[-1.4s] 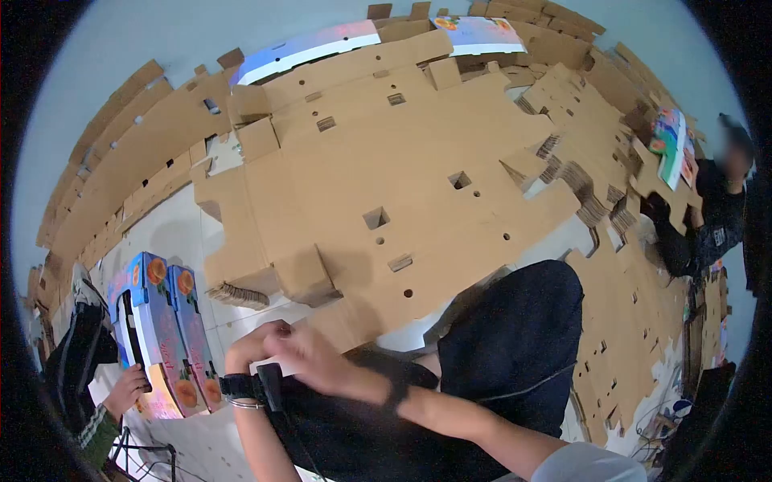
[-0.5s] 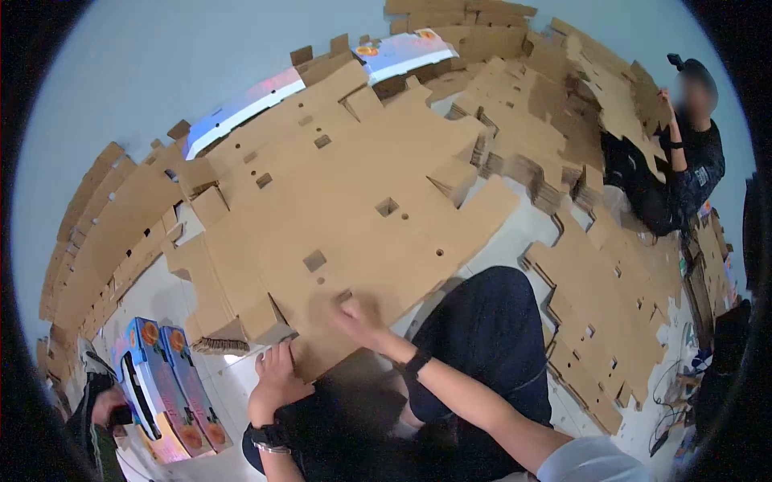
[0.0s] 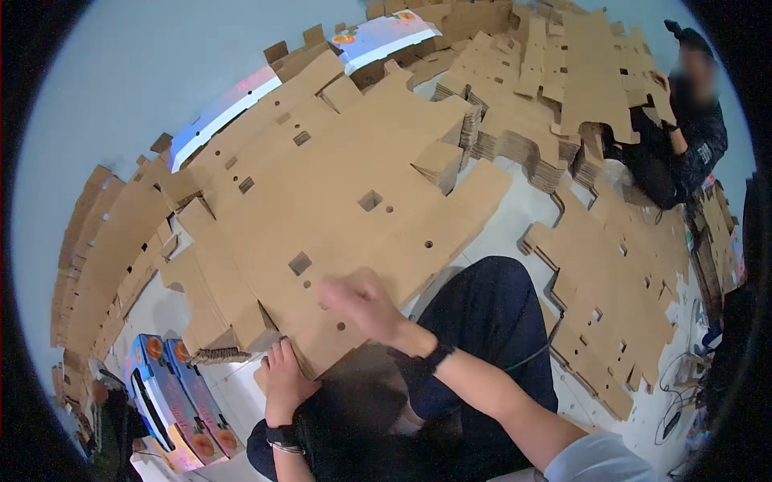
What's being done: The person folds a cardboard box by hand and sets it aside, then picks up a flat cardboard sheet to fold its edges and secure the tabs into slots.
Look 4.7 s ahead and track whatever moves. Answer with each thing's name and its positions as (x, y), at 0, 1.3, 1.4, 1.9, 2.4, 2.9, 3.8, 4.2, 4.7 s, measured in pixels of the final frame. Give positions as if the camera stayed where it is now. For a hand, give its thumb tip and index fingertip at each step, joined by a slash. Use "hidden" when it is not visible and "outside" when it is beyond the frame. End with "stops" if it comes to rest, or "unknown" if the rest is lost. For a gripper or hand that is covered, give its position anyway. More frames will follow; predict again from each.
flat brown die-cut cardboard sheet: (308, 214) (296, 223) (294, 224) (300, 218) (306, 215) (299, 212) (294, 212) (295, 212) (299, 218)
right hand: (321, 295)/(345, 317) (335, 292)/(362, 313) (345, 272)/(368, 299) (486, 130)/(506, 156) (474, 158)/(490, 180) (472, 157)/(493, 183) (337, 295)/(367, 311) (278, 335)/(342, 359) (315, 310)/(349, 324)

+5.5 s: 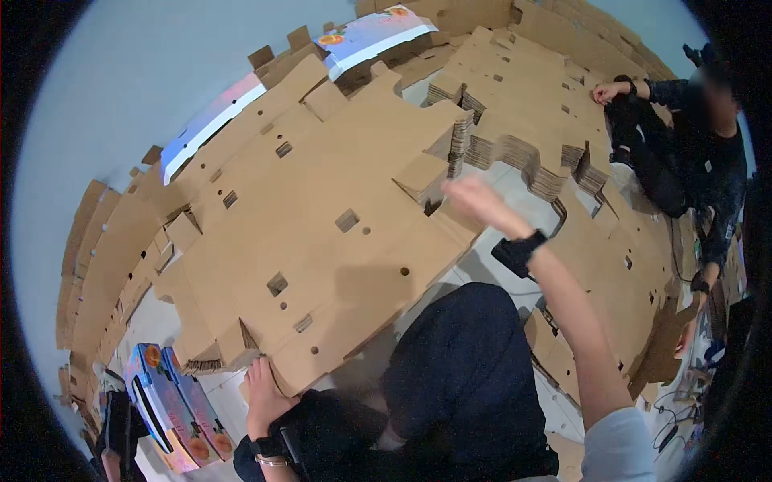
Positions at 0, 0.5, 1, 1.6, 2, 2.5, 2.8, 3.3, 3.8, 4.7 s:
left hand: (300, 396)/(272, 363) (302, 399)/(266, 362) (266, 379)/(244, 361) stops
right hand: (445, 181)/(476, 200) (444, 185)/(462, 208) (441, 196)/(431, 189) outside unknown

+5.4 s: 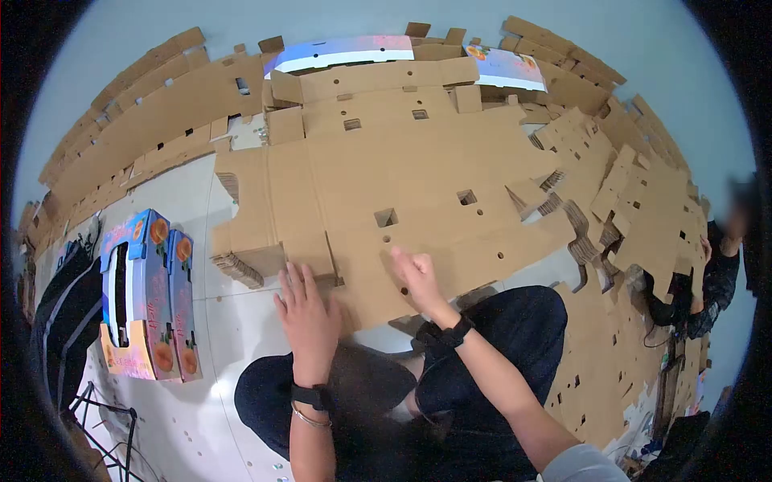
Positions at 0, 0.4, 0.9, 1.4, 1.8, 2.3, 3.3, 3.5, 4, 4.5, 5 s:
left hand: (328, 299)/(301, 268) (332, 296)/(304, 269) (319, 298)/(292, 270) (319, 307)/(293, 277) (308, 304)/(298, 281) (316, 308)/(299, 283) (298, 296)/(291, 305) stops
right hand: (393, 252)/(414, 279) (448, 240)/(457, 270) (447, 240)/(459, 274) (337, 287)/(348, 310) (335, 276)/(349, 296) (378, 379)/(395, 387) (639, 210)/(636, 240) (620, 193)/(619, 220) (571, 203)/(576, 227) (574, 210)/(583, 237) (507, 231)/(509, 261)

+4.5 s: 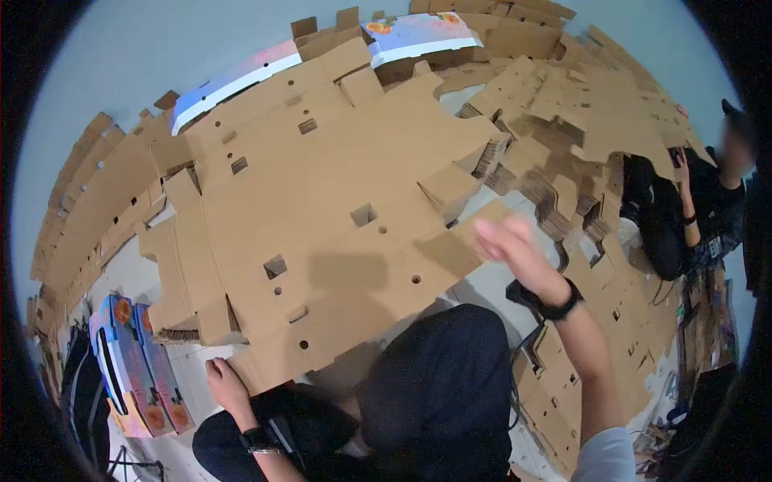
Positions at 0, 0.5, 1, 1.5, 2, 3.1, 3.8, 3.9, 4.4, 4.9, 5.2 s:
flat brown die-cut cardboard sheet: (296, 207) (296, 208) (292, 203) (294, 203) (291, 209) (294, 209) (269, 226) stops
colorful peach-print cardboard box: hidden hidden hidden hidden hidden (88, 374) (91, 374) (92, 376) (91, 375) (98, 366) (358, 445)
left hand: (216, 358)/(219, 363) (213, 361)/(219, 365) (216, 363)/(220, 366) (214, 361)/(217, 363) (261, 348)/(250, 350) (241, 343)/(235, 354) (96, 394)/(77, 385) (101, 391)/(82, 381) (118, 404)/(91, 392) (183, 466)/(130, 450) (425, 473)/(384, 449)
right hand: (477, 222)/(505, 257) (320, 309)/(327, 352) (291, 310)/(312, 335) (278, 329)/(311, 343) (484, 296)/(468, 299) (481, 282)/(481, 274) (435, 350)/(430, 326) (436, 352)/(431, 329) (429, 344)/(426, 321) (452, 388)/(467, 344) (461, 358)/(474, 281)

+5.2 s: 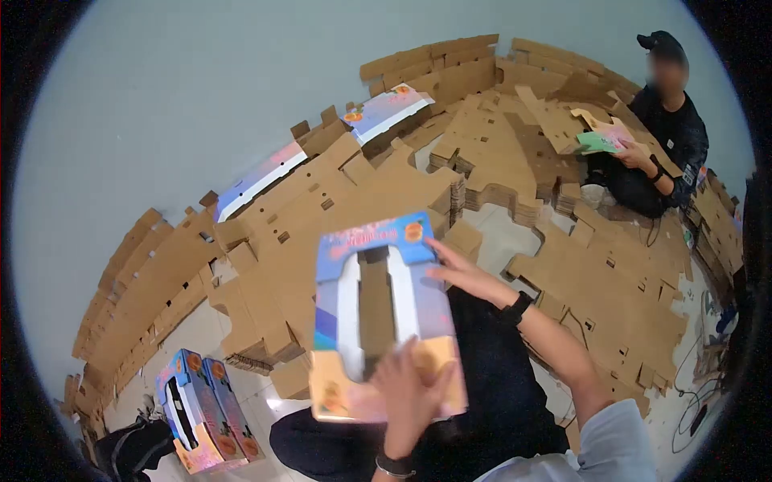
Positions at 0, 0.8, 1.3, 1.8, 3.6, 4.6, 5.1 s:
colorful peach-print cardboard box: (384, 319) (375, 343) (382, 343) (376, 343) (356, 258) (328, 258) (331, 242)
left hand: (443, 367)/(406, 342) (380, 431)/(369, 429) (272, 419)/(286, 423) (310, 357)/(301, 340) (143, 421)/(138, 399) (328, 384)/(294, 359) (330, 382)/(303, 352)
right hand: (433, 274)/(429, 237) (467, 358)/(475, 369) (428, 290)/(428, 263) (409, 280)/(403, 265) (489, 269)/(481, 268) (424, 271)/(420, 265) (462, 232)/(456, 229)

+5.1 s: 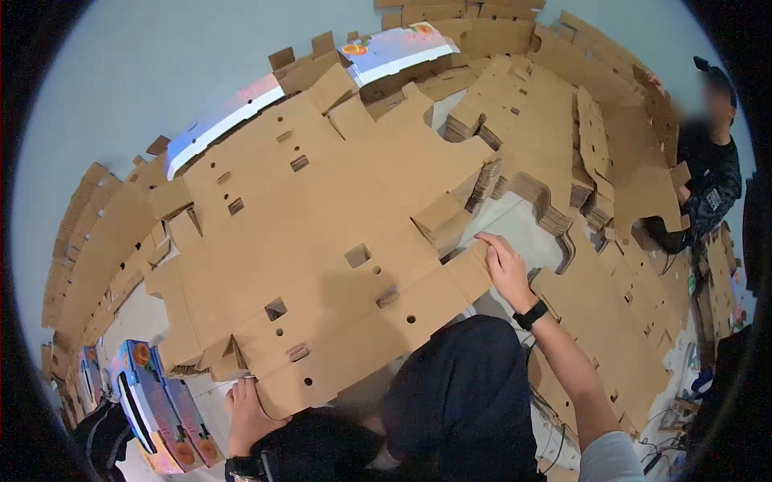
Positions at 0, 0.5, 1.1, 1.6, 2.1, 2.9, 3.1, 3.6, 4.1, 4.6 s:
colorful peach-print cardboard box: (293, 243) (289, 252) (283, 252) (277, 255) (275, 257) (278, 303) stops
colorful peach-print cardboard box: (145, 407) (145, 407) (145, 407) (140, 411) (164, 440) outside outside outside (367, 470) (362, 478)
left hand: (289, 419)/(255, 381) (286, 422)/(246, 378) (176, 458)/(150, 444) (168, 433)/(152, 431) (174, 464)/(162, 461) outside outside outside (314, 475)/(272, 452) (299, 476)/(243, 458)
right hand: (492, 248)/(482, 239) (492, 249)/(487, 230) (446, 253)/(447, 249) (433, 278)/(443, 264) (430, 280)/(446, 268) outside/(437, 457) (483, 470)/(469, 461) (490, 472)/(490, 475) (411, 402)/(418, 374) (413, 419)/(420, 384)

